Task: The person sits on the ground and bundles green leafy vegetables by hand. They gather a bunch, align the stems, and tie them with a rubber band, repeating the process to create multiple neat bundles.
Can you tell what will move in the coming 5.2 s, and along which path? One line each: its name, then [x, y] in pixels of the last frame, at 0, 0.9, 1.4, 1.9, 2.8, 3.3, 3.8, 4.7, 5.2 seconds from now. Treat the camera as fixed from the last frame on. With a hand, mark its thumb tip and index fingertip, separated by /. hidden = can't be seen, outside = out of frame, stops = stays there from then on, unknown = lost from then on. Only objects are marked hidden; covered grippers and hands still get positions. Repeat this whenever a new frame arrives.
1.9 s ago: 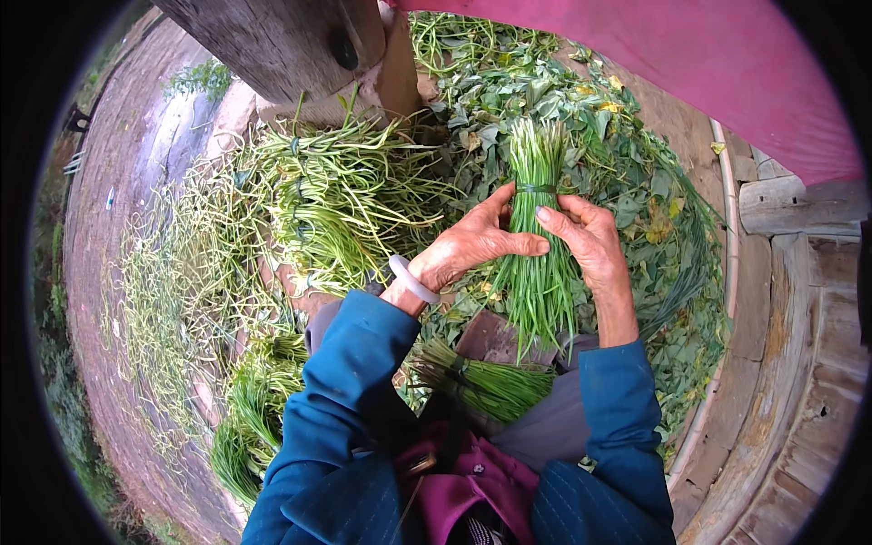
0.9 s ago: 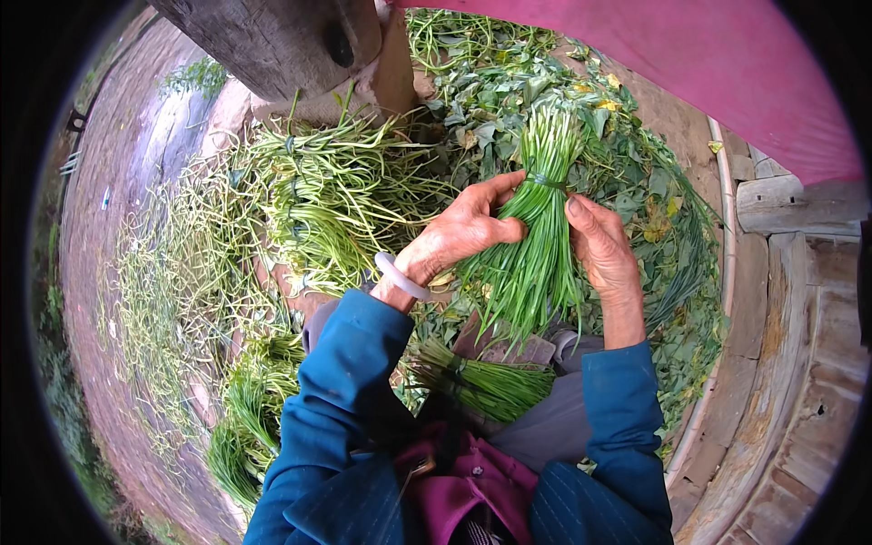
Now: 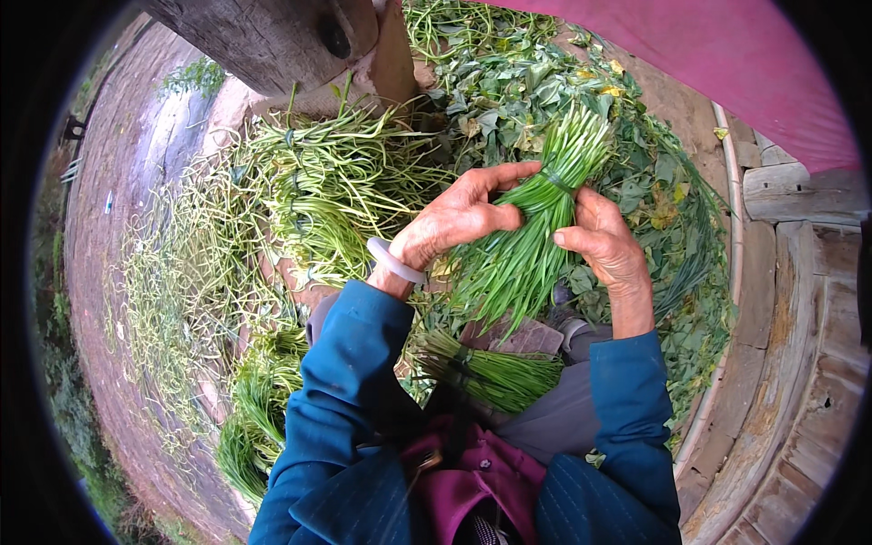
tied bunch of green chives: [542, 211] [563, 219] [579, 199] [579, 200] [579, 204] [603, 198] [624, 200] [618, 199] [556, 208]
left hand: [518, 220]/[541, 173] [537, 232]/[548, 176] [516, 221]/[533, 216] [541, 231]/[539, 220] [529, 215]/[534, 202] [482, 174]/[472, 136] [464, 173]/[467, 156] [490, 173]/[480, 153] [562, 251]/[540, 179]
right hand: [560, 236]/[545, 181] [586, 182]/[552, 171] [607, 174]/[585, 157] [601, 177]/[590, 160] [600, 176]/[591, 163] [652, 172]/[633, 161] [689, 183]/[664, 164] [674, 176]/[651, 165] [584, 171]/[570, 168]

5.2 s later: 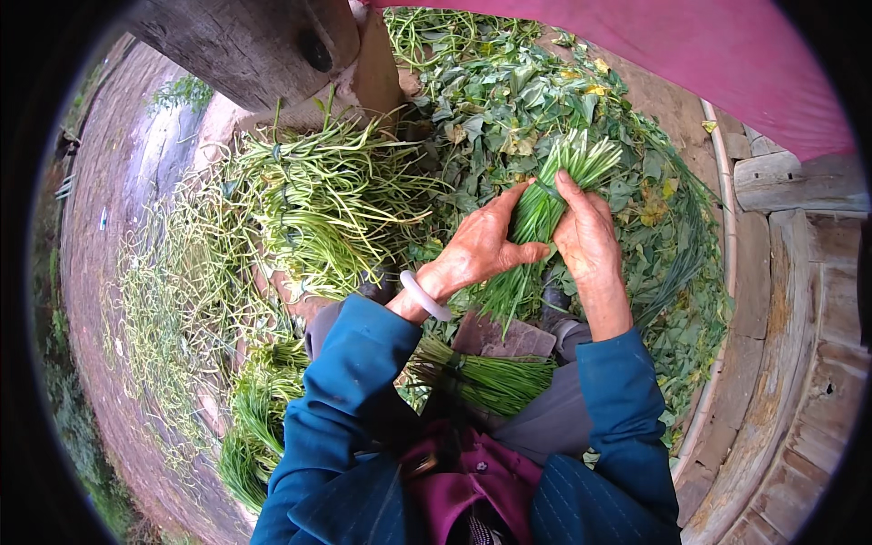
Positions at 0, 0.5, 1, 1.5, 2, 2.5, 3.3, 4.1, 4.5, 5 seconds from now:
tied bunch of green chives: [541, 211] [532, 202] [532, 206] [520, 211] [525, 212] [522, 213] [527, 209] [540, 206] stops
left hand: [548, 254]/[524, 182] [526, 224]/[531, 184] [508, 223]/[530, 195] [526, 234]/[516, 192] [496, 230]/[516, 208] [501, 232]/[519, 212] [502, 221]/[511, 155] [518, 221]/[520, 207] [514, 221]/[514, 208] [512, 212]/[511, 206]
right hand: [567, 173]/[553, 171] [547, 202]/[537, 172] [561, 217]/[545, 184] [540, 218]/[532, 186] [559, 217]/[543, 189] [533, 224]/[522, 198] [537, 212]/[527, 196] [545, 205]/[541, 193] stops

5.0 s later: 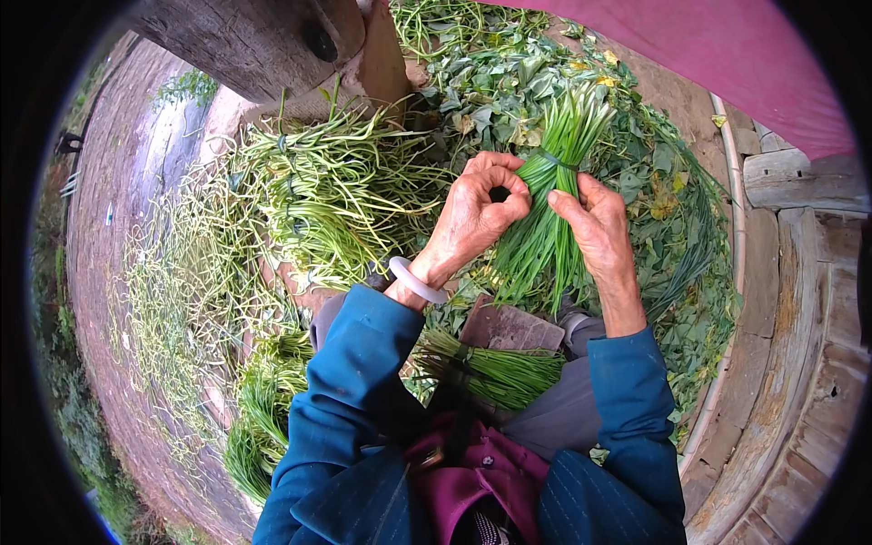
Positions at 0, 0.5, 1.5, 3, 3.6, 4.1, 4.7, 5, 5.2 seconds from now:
tied bunch of green chives: [549, 198] [562, 187] [555, 195] [556, 186] [563, 184] [560, 186] [553, 187] [547, 189] [543, 185]
left hand: [521, 203]/[520, 197] [480, 156]/[478, 139] [534, 207]/[530, 189] [516, 210]/[524, 201] [521, 203]/[525, 185] [520, 200]/[522, 188] [513, 202]/[517, 189] [513, 198]/[512, 191] [508, 184]/[514, 182]
right hand: [553, 196]/[548, 178] [572, 186]/[566, 175] [567, 193]/[556, 177] [550, 198]/[550, 175] [555, 196]/[559, 171] [552, 197]/[557, 175] [546, 199]/[547, 178] [544, 203]/[543, 182] [542, 201]/[539, 179]

